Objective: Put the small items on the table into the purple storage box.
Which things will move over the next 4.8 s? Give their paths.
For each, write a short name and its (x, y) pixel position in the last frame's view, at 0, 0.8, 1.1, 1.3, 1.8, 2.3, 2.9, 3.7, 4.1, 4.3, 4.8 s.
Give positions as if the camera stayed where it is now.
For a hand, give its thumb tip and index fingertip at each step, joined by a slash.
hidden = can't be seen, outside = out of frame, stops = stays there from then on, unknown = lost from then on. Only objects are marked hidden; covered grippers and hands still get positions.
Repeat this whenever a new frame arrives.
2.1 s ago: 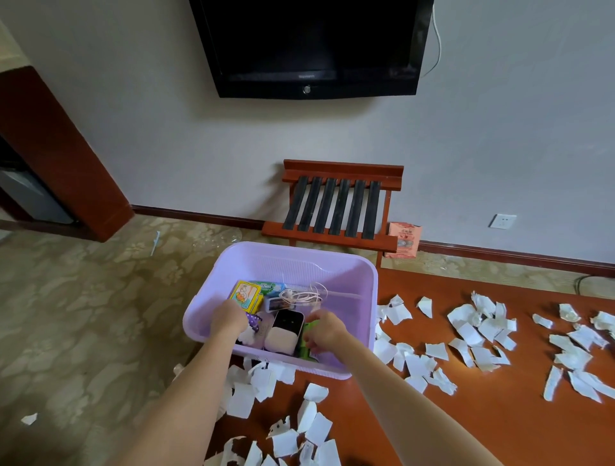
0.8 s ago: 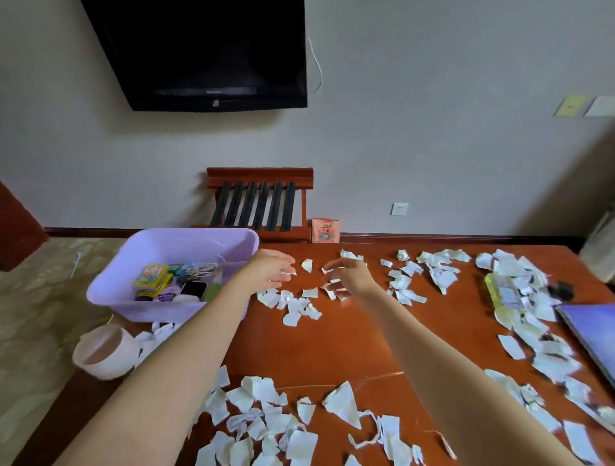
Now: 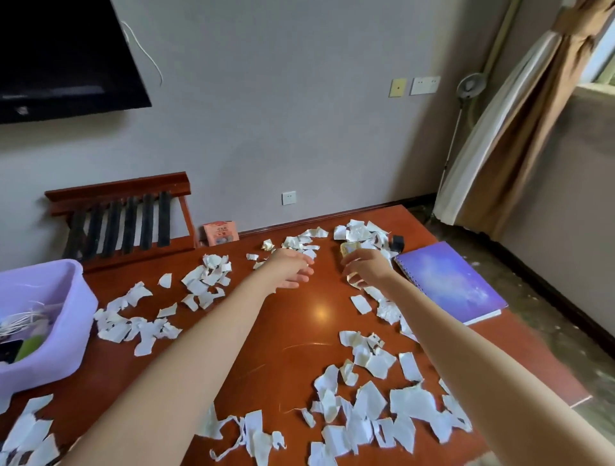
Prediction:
clear spray bottle with yellow liquid: (350, 249) (350, 249) (359, 265) (356, 267) (347, 271) (332, 279) (290, 270) (117, 273) (23, 301) (24, 322) hidden
small black box: (397, 243) (397, 243) (395, 242) (394, 241) (391, 239) (358, 282) (318, 286) (134, 286) (29, 308) (11, 320) (24, 313)
left hand: (305, 264)/(313, 262) (338, 261)/(368, 248) (345, 265)/(373, 253) (352, 263)/(368, 255) (344, 278)/(352, 250) (351, 266)/(333, 265) (304, 250)/(306, 261) (106, 272)/(111, 265) (7, 302)/(14, 292) (11, 324)/(23, 314) (40, 337)/(51, 334)
right hand: (355, 268)/(343, 267) (401, 255)/(396, 240) (392, 247)/(393, 231) (392, 247)/(393, 235) (383, 241)/(394, 237) (354, 281)/(352, 273) (300, 269)/(294, 275) (109, 273)/(114, 283) (24, 298)/(24, 305) (7, 314)/(4, 319) (26, 315)/(13, 321)

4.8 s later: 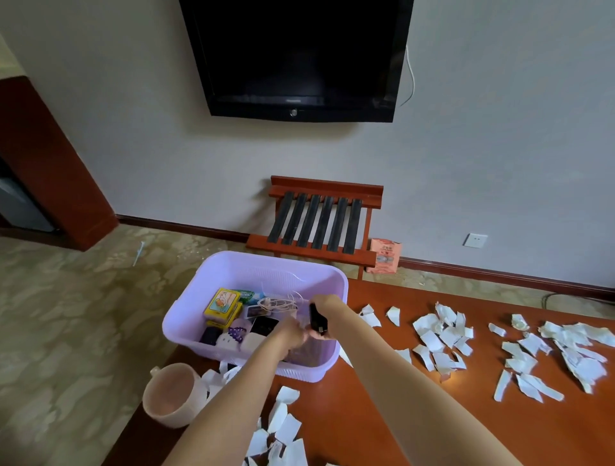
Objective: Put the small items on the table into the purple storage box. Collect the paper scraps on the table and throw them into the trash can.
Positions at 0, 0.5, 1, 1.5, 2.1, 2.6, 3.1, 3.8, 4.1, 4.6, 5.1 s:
small black box: (318, 318) (318, 314) (276, 321) (227, 317) (213, 337) (210, 331) (210, 331) (210, 331) (210, 331) (210, 331) hidden
left hand: (302, 333)/(302, 329) (298, 334)/(294, 331) (280, 302)/(283, 308) (233, 297)/(237, 304) (214, 325)/(206, 313) (217, 314)/(207, 305) (278, 309)/(284, 304) (438, 399)/(440, 389) (529, 444)/(538, 440) outside outside
right hand: (308, 314)/(305, 319) (316, 308)/(315, 308) (284, 306)/(268, 314) (265, 306)/(257, 323) (267, 313)/(262, 327) (282, 316)/(272, 325) (326, 308)/(313, 312) (497, 414)/(486, 412) (591, 465)/outside outside outside

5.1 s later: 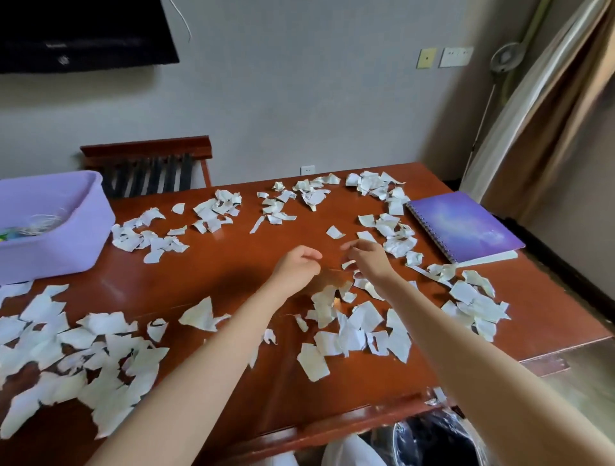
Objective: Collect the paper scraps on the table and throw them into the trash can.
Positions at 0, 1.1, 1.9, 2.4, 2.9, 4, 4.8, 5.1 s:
handful of white paper scraps: (404, 322) (404, 298) (360, 263) (358, 247) (360, 239) (548, 318) (469, 408) (449, 428)
left hand: (315, 262)/(322, 254) (389, 321)/(367, 290) (336, 263)/(330, 266) (354, 251)/(361, 251) (372, 246)/(355, 238) (569, 340)/(574, 344) (496, 432)/(493, 419) (468, 433)/(466, 429)
right hand: (351, 250)/(339, 251) (435, 289)/(451, 277) (407, 261)/(401, 273) (375, 257)/(360, 258) (373, 242)/(363, 235) (580, 338)/(572, 337) (486, 419)/(474, 411) (470, 427)/(463, 428)

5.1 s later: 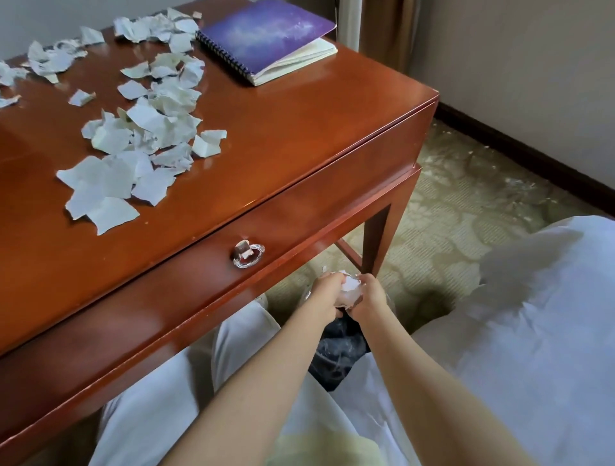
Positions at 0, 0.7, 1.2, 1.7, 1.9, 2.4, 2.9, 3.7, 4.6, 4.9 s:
handful of white paper scraps: (350, 289) (350, 310) (339, 326) stops
handful of white paper scraps with long strip: (130, 173) (130, 173) (130, 173) (130, 173) (130, 173) (130, 173) (120, 168) (81, 147) (118, 163) (136, 140)
left hand: (345, 282)/(347, 280) (347, 296)/(346, 295) (340, 289)/(334, 288) (365, 226)/(383, 214) (359, 159)/(386, 140) (132, 125)/(141, 85) (145, 220)/(105, 137) (48, 148)/(36, 144) (95, 232)/(94, 206) (89, 180)/(88, 169)
right hand: (353, 277)/(349, 282) (357, 286)/(353, 300) (365, 290)/(365, 299) (394, 225)/(386, 217) (394, 183)/(379, 171) (212, 136)/(210, 97) (116, 196)/(128, 124) (91, 144)/(117, 124) (127, 108)/(133, 98) (166, 101)/(166, 122)

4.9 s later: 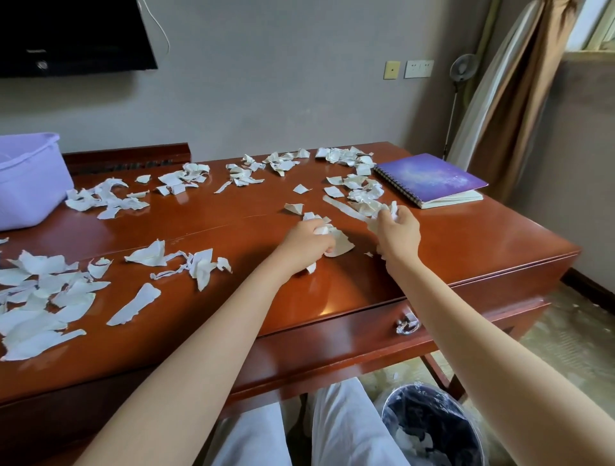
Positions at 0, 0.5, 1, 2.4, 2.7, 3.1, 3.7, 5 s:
handful of white paper scraps with long strip: (354, 226) (439, 252) (501, 333) (432, 436) (443, 444) (420, 441) stops
left hand: (332, 243)/(335, 237) (424, 243)/(444, 233) (524, 323)/(544, 316) (438, 393)/(429, 391) (435, 395)/(420, 389) (437, 390)/(429, 387) (492, 375)/(489, 378) (326, 222)/(315, 208)
right hand: (384, 210)/(384, 222) (473, 237)/(475, 245) (511, 328)/(509, 330) (489, 419)/(488, 427) (472, 421)/(472, 424) (465, 423)/(460, 424) (504, 384)/(504, 379) (316, 248)/(326, 224)

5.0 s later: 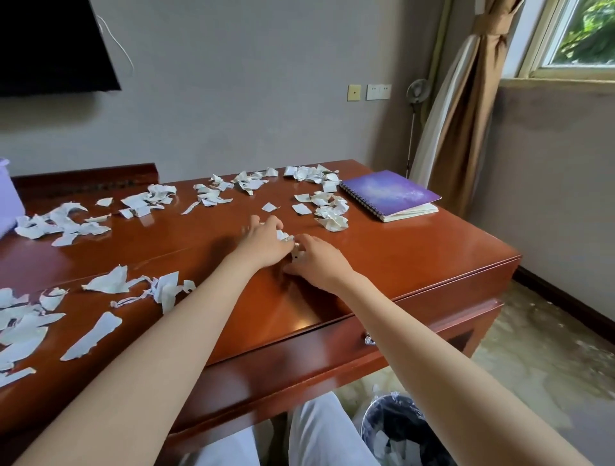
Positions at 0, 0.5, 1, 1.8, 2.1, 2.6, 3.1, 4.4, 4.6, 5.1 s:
small wad of white paper scraps: (282, 235) (288, 232) (286, 226) (255, 247) (243, 256) (250, 254) hidden (102, 285) (63, 287) (72, 298)
bunch of torn notebook paper scraps: (298, 253) (312, 246) (312, 246) (325, 233) (315, 233) (343, 273) (335, 281) (170, 306) (164, 313) (159, 349)
left hand: (293, 238)/(281, 225) (294, 232)/(283, 216) (287, 223)/(290, 218) (269, 223)/(286, 218) (248, 243)/(228, 225) (252, 233)/(235, 236) (255, 225)/(241, 248) (89, 267)/(82, 281) (41, 275)/(31, 296) (76, 305)/(42, 293)
right hand: (283, 265)/(293, 241) (325, 227)/(311, 226) (308, 223)/(319, 201) (328, 209)/(330, 226) (318, 213)/(319, 229) (312, 251)/(330, 252) (332, 256)/(328, 256) (158, 275)/(164, 271) (137, 291)/(145, 281) (61, 338)/(92, 305)

